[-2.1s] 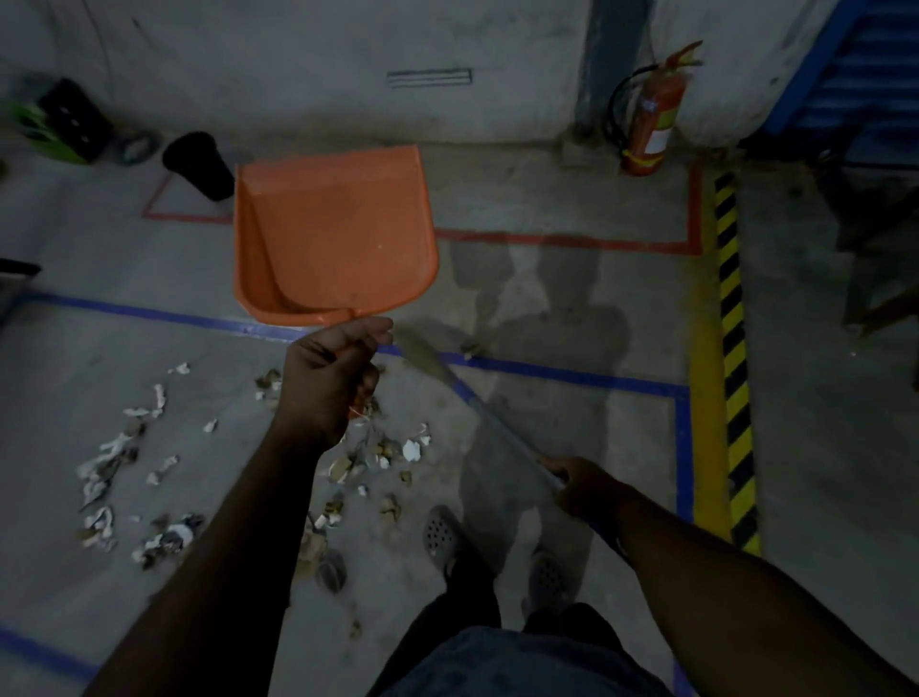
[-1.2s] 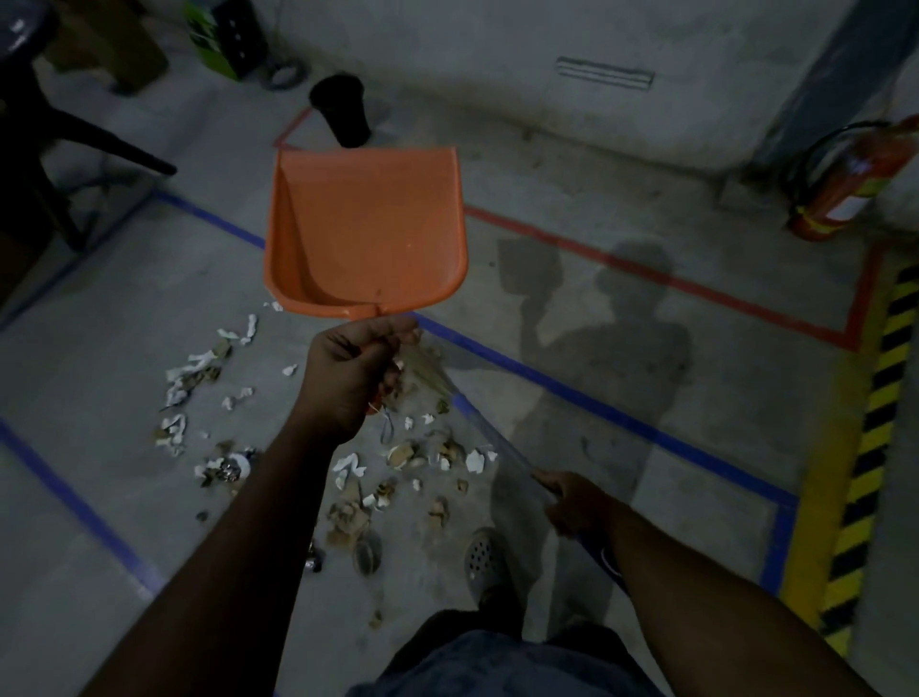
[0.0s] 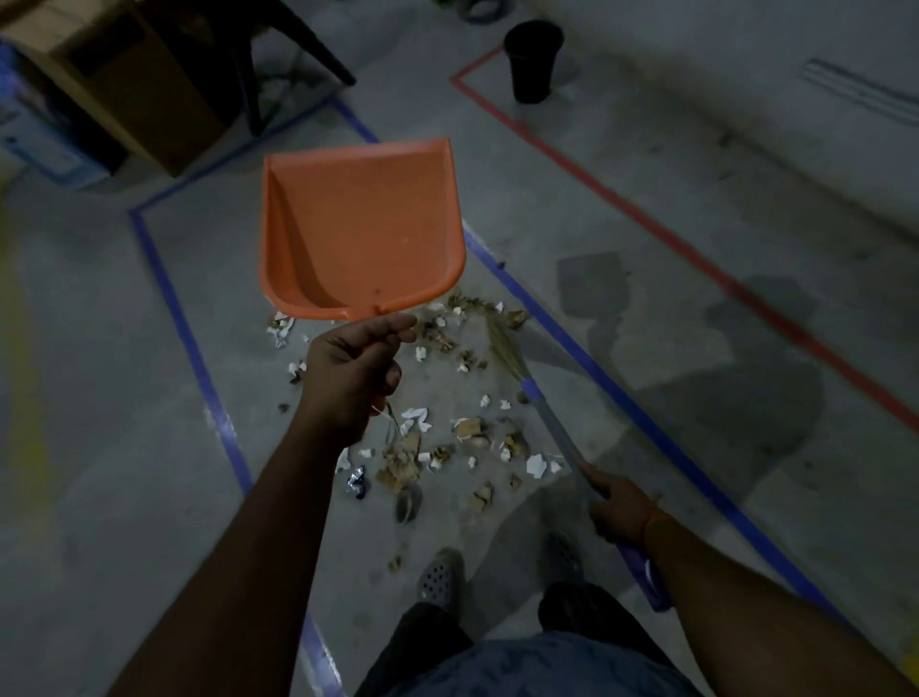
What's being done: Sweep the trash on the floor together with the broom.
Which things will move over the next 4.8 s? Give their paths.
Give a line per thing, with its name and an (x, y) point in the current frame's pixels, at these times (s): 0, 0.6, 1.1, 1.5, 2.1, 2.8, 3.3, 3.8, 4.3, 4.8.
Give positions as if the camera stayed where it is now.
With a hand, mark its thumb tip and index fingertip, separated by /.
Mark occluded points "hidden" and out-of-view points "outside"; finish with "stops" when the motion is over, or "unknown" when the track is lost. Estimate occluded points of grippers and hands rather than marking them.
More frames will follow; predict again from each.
orange plastic dustpan: (363, 237) (246, 337) (166, 478) (24, 482) (23, 276) outside outside outside outside outside
broom with purple and grey handle: (561, 437) (436, 510) outside (339, 665) (257, 466) (228, 587) (157, 586) (131, 547) (108, 436) (75, 554)
pile of paper and cardboard scraps: (424, 400) (353, 441) (294, 510) (265, 504) (235, 395) (215, 407) (155, 426) (172, 395) (140, 344) (130, 382)
left hand: (389, 342)/(408, 324) (258, 427)/(272, 421) (176, 568)/(191, 570) (50, 568)/(54, 578) (30, 356)/(36, 357) outside outside outside outside outside
right hand: (595, 511)/(574, 465) (439, 604)/(438, 564) outside outside (229, 528)/(250, 515) (169, 643)/(217, 628) (93, 661)/(149, 630) (73, 586)/(109, 582) (59, 486)/(107, 459) outside/(53, 587)

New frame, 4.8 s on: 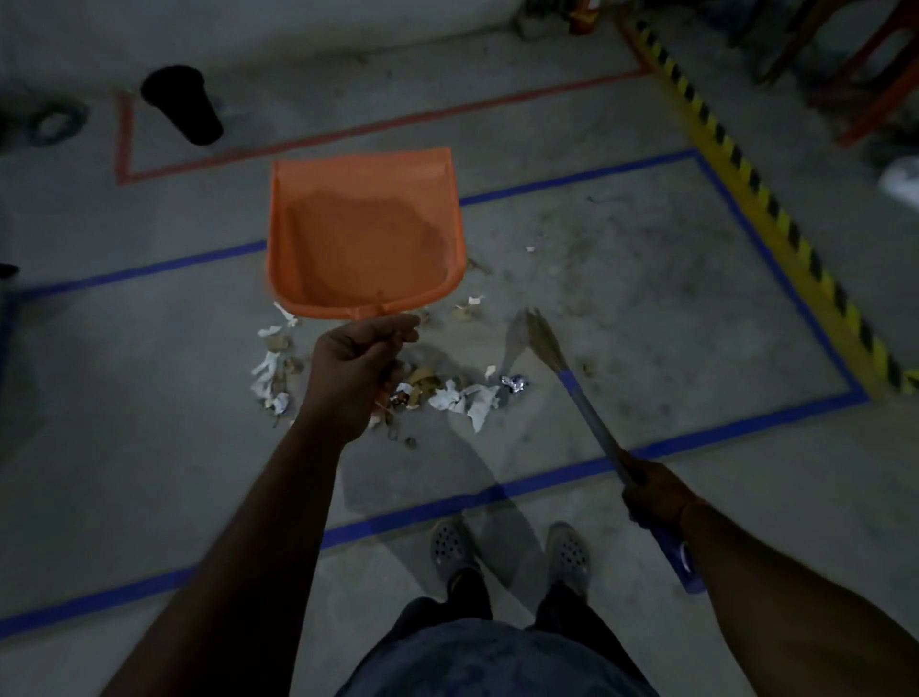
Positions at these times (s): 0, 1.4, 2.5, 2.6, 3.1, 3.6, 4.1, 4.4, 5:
orange plastic dustpan: (366, 239) (223, 258) (286, 216) (295, 201) (388, 72) outside outside outside outside
broom with purple and grey handle: (596, 424) (511, 415) (552, 370) (559, 358) (543, 299) (608, 220) (553, 211) (565, 184) (607, 168)
pile of paper and cardboard scraps: (424, 374) (389, 347) (383, 342) (388, 336) (420, 276) (429, 258) (426, 219) (450, 209) (465, 203)
left hand: (395, 340)/(413, 324) (289, 363)/(305, 340) (333, 315)/(351, 292) (338, 299)/(357, 279) (422, 167)/(440, 142) (474, 89)/(488, 70) (454, 45)/(468, 25) (485, 13)/outside (504, 11)/outside
right hand: (631, 498)/(620, 455) (548, 473)/(534, 433) (589, 429)/(579, 391) (590, 413)/(581, 379) (598, 331)/(576, 311) (636, 252)/(626, 235) (595, 225)/(571, 224) (615, 195)/(591, 192) (647, 179)/(624, 176)

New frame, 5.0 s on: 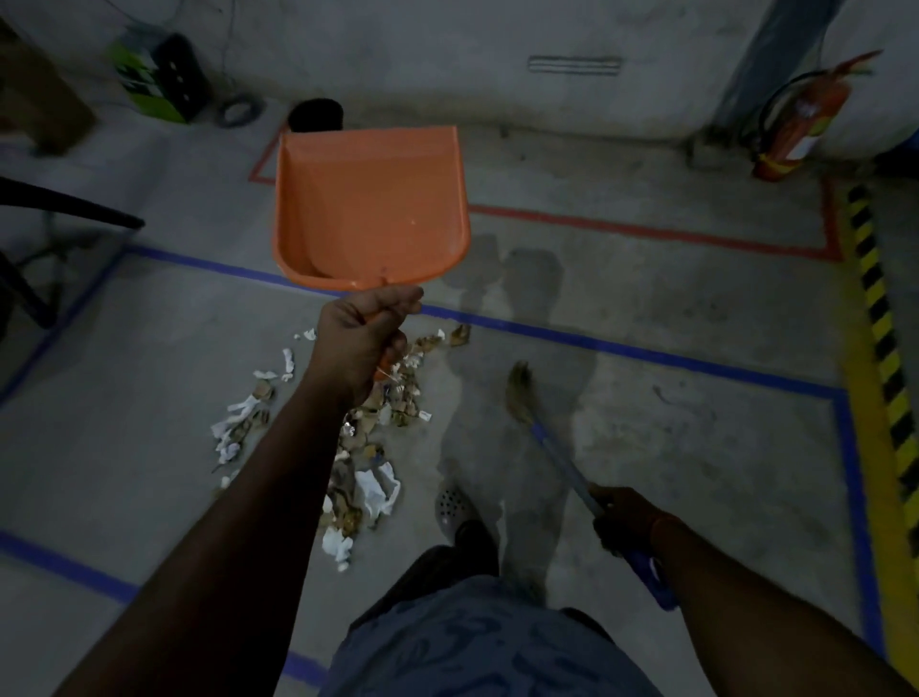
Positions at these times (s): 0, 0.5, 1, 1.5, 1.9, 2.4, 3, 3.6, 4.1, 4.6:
orange plastic dustpan: (372, 213) (340, 144) (301, 122) (349, 78) (304, 77) (233, 64) (216, 58) (224, 74) (282, 291) (186, 559)
broom with purple and grey handle: (570, 473) (517, 366) (512, 343) (534, 254) (503, 249) (442, 193) (424, 163) (405, 172) (392, 259) (336, 352)
pile of paper and cardboard scraps: (359, 438) (355, 389) (356, 370) (394, 319) (375, 311) (351, 283) (357, 236) (362, 250) (375, 313) (328, 387)
left hand: (397, 311)/(414, 295) (373, 232)/(387, 215) (344, 208)/(357, 187) (395, 160)/(406, 137) (353, 147)/(361, 128) (295, 123)/(296, 104) (293, 104)/(285, 87) (313, 126)/(298, 98) (387, 304)/(369, 277) (332, 501)/(308, 478)
right hand: (603, 529)/(591, 493) (566, 412)/(550, 386) (562, 370)/(537, 357) (593, 270)/(563, 260) (552, 257)/(527, 259) (499, 186)/(469, 191) (467, 135)/(440, 151) (446, 162)/(419, 169) (436, 277)/(412, 280) (373, 370)/(371, 375)

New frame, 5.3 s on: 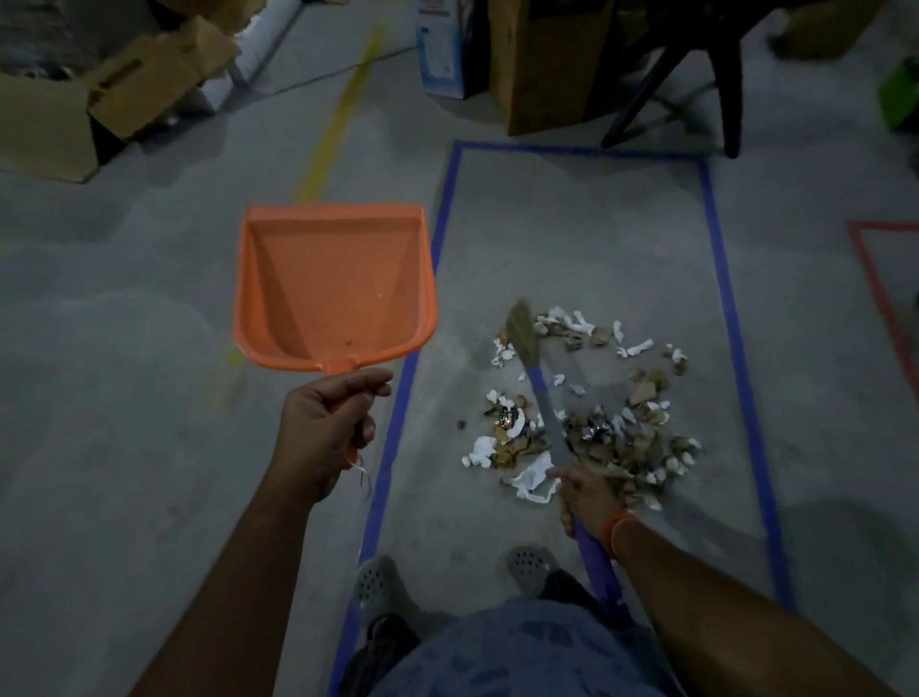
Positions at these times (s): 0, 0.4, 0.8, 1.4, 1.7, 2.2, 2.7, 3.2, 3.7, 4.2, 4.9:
orange plastic dustpan: (336, 292) (250, 274) (209, 238) (286, 92) (346, 66) (379, 17) (370, 13) (363, 12) outside outside (417, 9)
broom with purple and grey handle: (554, 431) (437, 491) (440, 426) (424, 324) (443, 311) (430, 281) (373, 261) (389, 303) (414, 220) (447, 219) (387, 287)
pile of paper and cardboard scraps: (586, 417) (523, 427) (499, 405) (516, 340) (519, 320) (488, 279) (464, 259) (470, 282) (467, 248) (498, 248) (466, 256)
left hand: (364, 396)/(383, 377) (255, 380)/(275, 368) (217, 337)/(232, 326) (266, 173)/(283, 168) (317, 141)/(329, 136) (340, 85)/(347, 85) (329, 74)/(333, 72) (324, 80)/(328, 77) (352, 57)/(357, 55) (398, 27)/(401, 27) (369, 66)/(371, 66)
right hand: (565, 487)/(551, 481) (441, 539)/(426, 535) (413, 465)/(397, 454) (405, 347)/(395, 339) (411, 326)/(403, 314) (392, 287)/(391, 275) (342, 276)/(340, 266) (360, 309)/(358, 296) (383, 234)/(380, 228) (421, 213)/(428, 224) (356, 296)/(357, 287)

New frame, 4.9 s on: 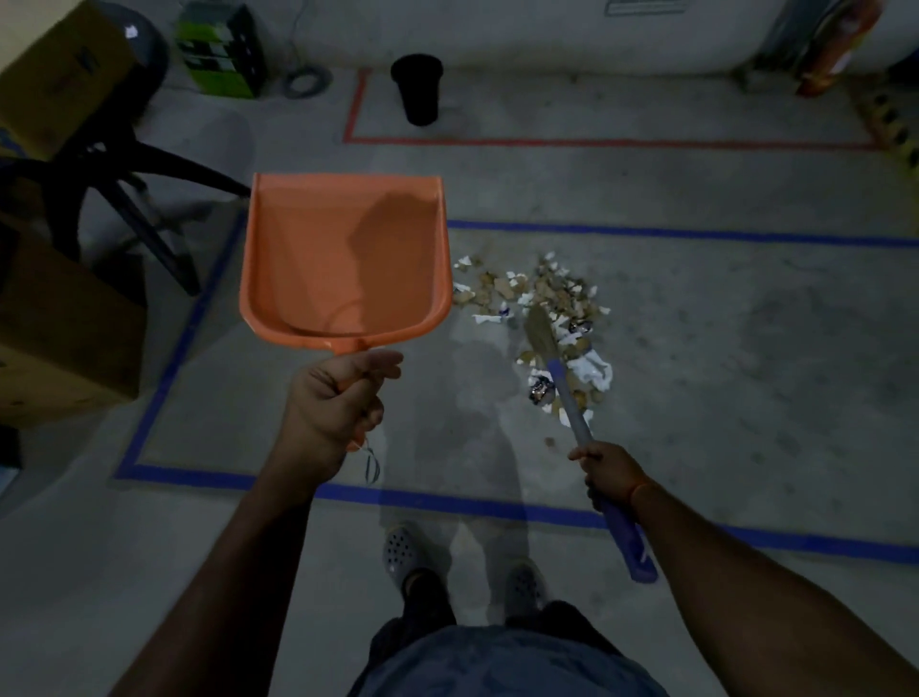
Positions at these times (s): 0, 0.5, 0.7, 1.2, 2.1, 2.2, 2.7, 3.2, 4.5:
orange plastic dustpan: (346, 266) (445, 294) (439, 285) (392, 300) (213, 259) (224, 256) (253, 242) (161, 197) (254, 30)
broom with purple and grey handle: (577, 423) (631, 474) (622, 476) (522, 546) (464, 441) (464, 439) (473, 450) (413, 384) (370, 262)
pile of paper and cardboard scraps: (553, 323) (586, 339) (583, 340) (532, 360) (486, 321) (485, 318) (476, 320) (449, 310) (437, 219)
left hand: (370, 375)/(393, 360) (454, 406)/(481, 395) (443, 399)/(467, 384) (368, 399)/(388, 399) (196, 360)/(212, 353) (206, 357)/(221, 351) (240, 348)/(257, 342) (171, 305)/(179, 296) (237, 107)/(242, 94)
right hand: (590, 464)/(575, 466) (647, 532)/(632, 533) (635, 543)/(614, 539) (492, 601)/(480, 590) (446, 464)/(435, 455) (447, 465)/(432, 455) (453, 494)/(439, 484) (397, 426)/(382, 422) (339, 281)/(333, 276)

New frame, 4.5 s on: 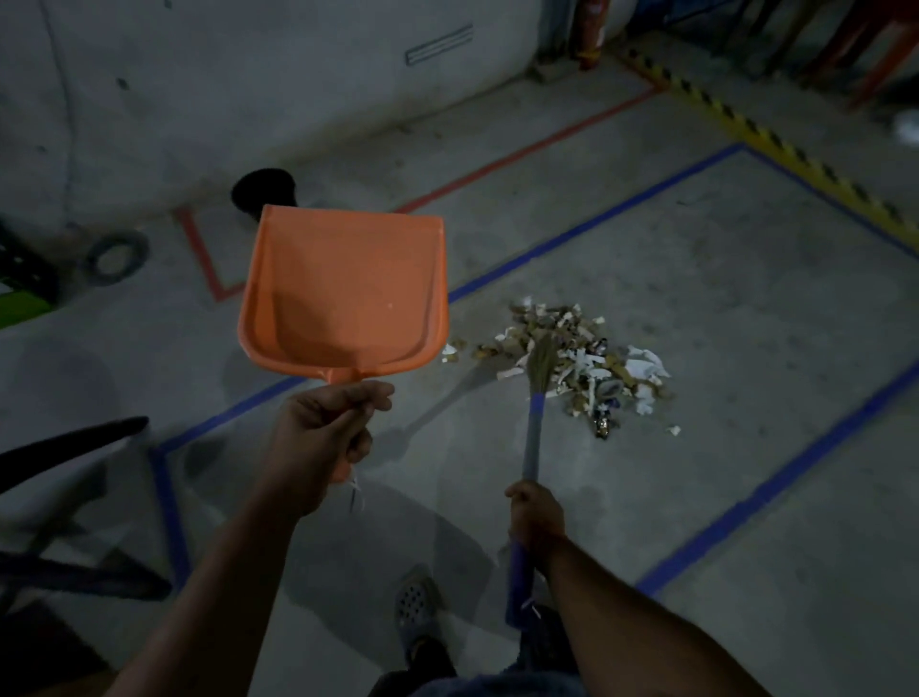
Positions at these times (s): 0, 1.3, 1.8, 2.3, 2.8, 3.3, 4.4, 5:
orange plastic dustpan: (346, 297) (280, 308) (278, 305) (289, 253) (351, 127) (404, 26) outside outside
broom with purple and grey handle: (531, 453) (480, 425) (459, 425) (461, 367) (490, 249) (504, 191) (615, 132) (674, 150)
pile of paper and cardboard scraps: (582, 365) (578, 363) (577, 367) (567, 363) (574, 347) (577, 344) (583, 366) (583, 366)
left hand: (366, 407)/(388, 392) (293, 410)/(311, 399) (286, 406)/(305, 397) (290, 346)/(305, 335) (341, 202)/(356, 192) (382, 82)/(393, 75) outside (717, 2)/(721, 0)
right hand: (514, 499)/(503, 498) (465, 452)/(456, 455) (450, 456)/(435, 455) (450, 400)/(438, 394) (478, 269)/(470, 265) (489, 200)/(484, 199) (597, 132)/(600, 126) (657, 148)/(665, 141)

